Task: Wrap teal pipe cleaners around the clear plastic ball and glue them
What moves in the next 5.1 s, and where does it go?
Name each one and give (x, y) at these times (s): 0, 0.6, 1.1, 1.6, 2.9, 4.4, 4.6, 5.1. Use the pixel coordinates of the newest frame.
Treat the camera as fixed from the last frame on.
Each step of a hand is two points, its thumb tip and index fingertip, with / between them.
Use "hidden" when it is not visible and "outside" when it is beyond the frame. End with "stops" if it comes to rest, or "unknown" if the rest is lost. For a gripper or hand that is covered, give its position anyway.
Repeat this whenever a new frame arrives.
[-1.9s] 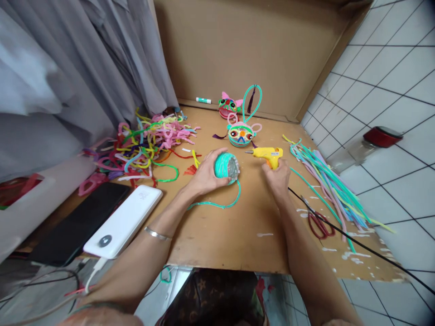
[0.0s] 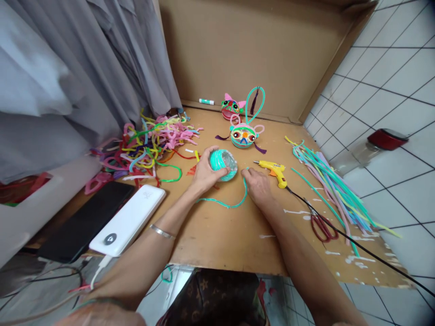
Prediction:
clear plastic ball wrapped in teal: (224, 165) (223, 164) (224, 164) (225, 165) (231, 168) stops
teal pipe cleaner: (228, 206) (222, 198) (232, 175) (238, 176) (224, 210) (220, 203) (221, 203) (218, 202)
left hand: (229, 170)/(219, 149) (228, 169)/(220, 149) (228, 170)/(221, 150) (230, 172)/(222, 152) (238, 178)/(232, 158) (238, 180)/(237, 167) stops
right hand: (247, 178)/(242, 177) (245, 182)/(242, 182) (248, 172)/(243, 170) (254, 170)/(250, 164) (243, 176)/(237, 175) (241, 177)/(233, 178) (240, 177)/(233, 178) (246, 177)/(236, 170)

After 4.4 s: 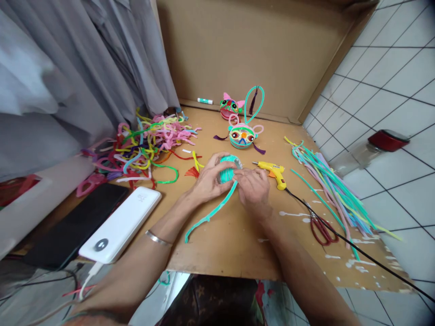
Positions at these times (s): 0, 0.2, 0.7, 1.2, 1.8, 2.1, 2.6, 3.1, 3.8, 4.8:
teal pipe cleaner: (215, 211) (215, 211) (211, 211) (213, 219) (213, 218) (213, 218) (213, 219) (213, 219) (213, 219) (242, 234)
right hand: (239, 179)/(231, 180) (239, 179)/(231, 180) (245, 179)/(234, 172) (239, 157)/(239, 158) (232, 163)/(236, 162) stops

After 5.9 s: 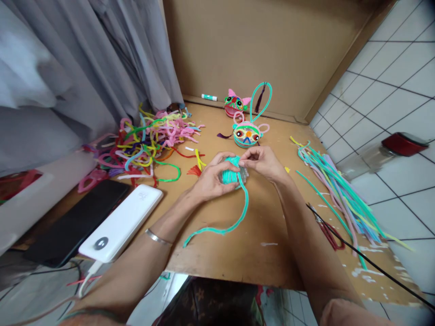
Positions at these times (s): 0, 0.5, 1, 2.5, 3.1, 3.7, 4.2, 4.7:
teal pipe cleaner: (230, 229) (230, 229) (230, 229) (242, 234) (228, 229) (221, 226) (226, 223) (230, 220)
left hand: (239, 185)/(239, 173) (238, 185)/(239, 173) (238, 185)/(239, 173) (238, 185)/(239, 174) (241, 185)/(239, 174) (239, 185)/(238, 173) (238, 182)/(237, 170) (239, 182)/(239, 163)
right hand: (234, 164)/(242, 163) (235, 164)/(241, 164) (235, 166)/(241, 164) (241, 166)/(241, 166) (248, 172)/(235, 168) (247, 173)/(234, 167) (239, 179)/(239, 177) (241, 175)/(237, 177)

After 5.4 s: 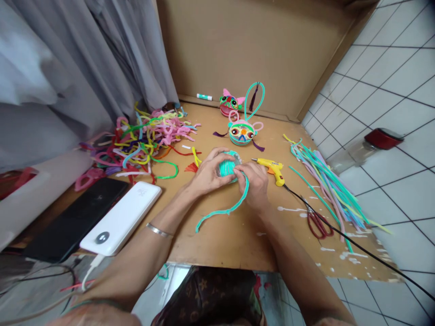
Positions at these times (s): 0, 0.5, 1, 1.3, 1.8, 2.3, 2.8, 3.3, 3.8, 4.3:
yellow hot glue gun: (273, 168) (273, 168) (273, 168) (273, 168) (273, 168) (273, 168) (273, 168) (273, 168) (272, 166) (270, 148)
teal pipe cleaner: (229, 211) (233, 210) (225, 207) (199, 188) (187, 166) (189, 163) (192, 142) (187, 134) (186, 141) (185, 145)
left hand: (234, 176)/(234, 161) (234, 179)/(234, 158) (232, 179)/(234, 159) (230, 183)/(234, 160) (228, 182)/(231, 159) (235, 182)/(236, 161) (236, 185)/(238, 161) (233, 179)/(230, 155) stops
right hand: (236, 169)/(233, 173) (235, 170)/(232, 170) (236, 169)/(233, 168) (235, 172)/(232, 170) (238, 169)/(238, 162) (236, 166)/(234, 160) (233, 157)/(230, 158) (255, 145)/(251, 146) (264, 169)/(278, 171) (266, 158)/(277, 150)

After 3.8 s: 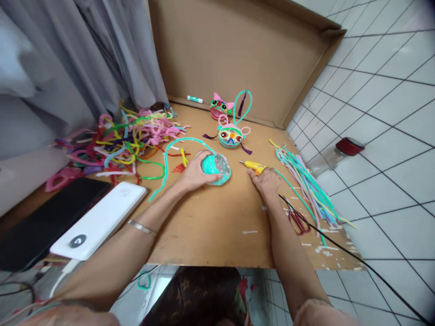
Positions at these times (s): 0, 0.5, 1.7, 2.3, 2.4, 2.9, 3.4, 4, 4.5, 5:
yellow hot glue gun: (258, 168) (255, 151) (245, 154) (248, 153) (246, 154) stops
left hand: (222, 176)/(215, 157) (222, 179)/(217, 158) (222, 182)/(221, 161) stops
right hand: (251, 171)/(264, 173) (252, 160)/(262, 153) (247, 164)/(252, 157) (248, 164)/(255, 157) (248, 164)/(254, 157) (246, 166)/(251, 159) stops

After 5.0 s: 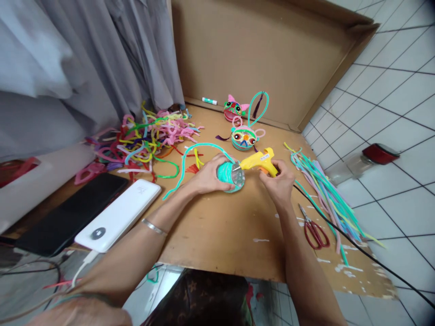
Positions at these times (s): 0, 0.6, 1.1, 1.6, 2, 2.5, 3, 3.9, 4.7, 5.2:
yellow hot glue gun: (260, 160) (274, 170) (272, 171) (275, 174) stops
teal pipe cleaner: (190, 148) (191, 149) (190, 150) (191, 167) (233, 198) (229, 200) (238, 202) (230, 215) (224, 220) (228, 225)
left hand: (233, 188)/(236, 164) (235, 186)/(235, 164) (235, 186)/(236, 164) (236, 186)/(236, 174) (236, 186)/(240, 164) (235, 187)/(239, 166) (236, 189)/(240, 166) (234, 185)/(239, 166) (234, 169)/(237, 168) (232, 169)/(236, 166)
right hand: (262, 170)/(266, 164) (273, 173)/(279, 174) (272, 172)/(282, 176) (228, 162)/(225, 161) (243, 174)/(244, 174) (244, 176)/(243, 176) (241, 176)/(240, 177) (238, 180)/(235, 184) (237, 182)/(231, 186) (234, 181)/(232, 182)

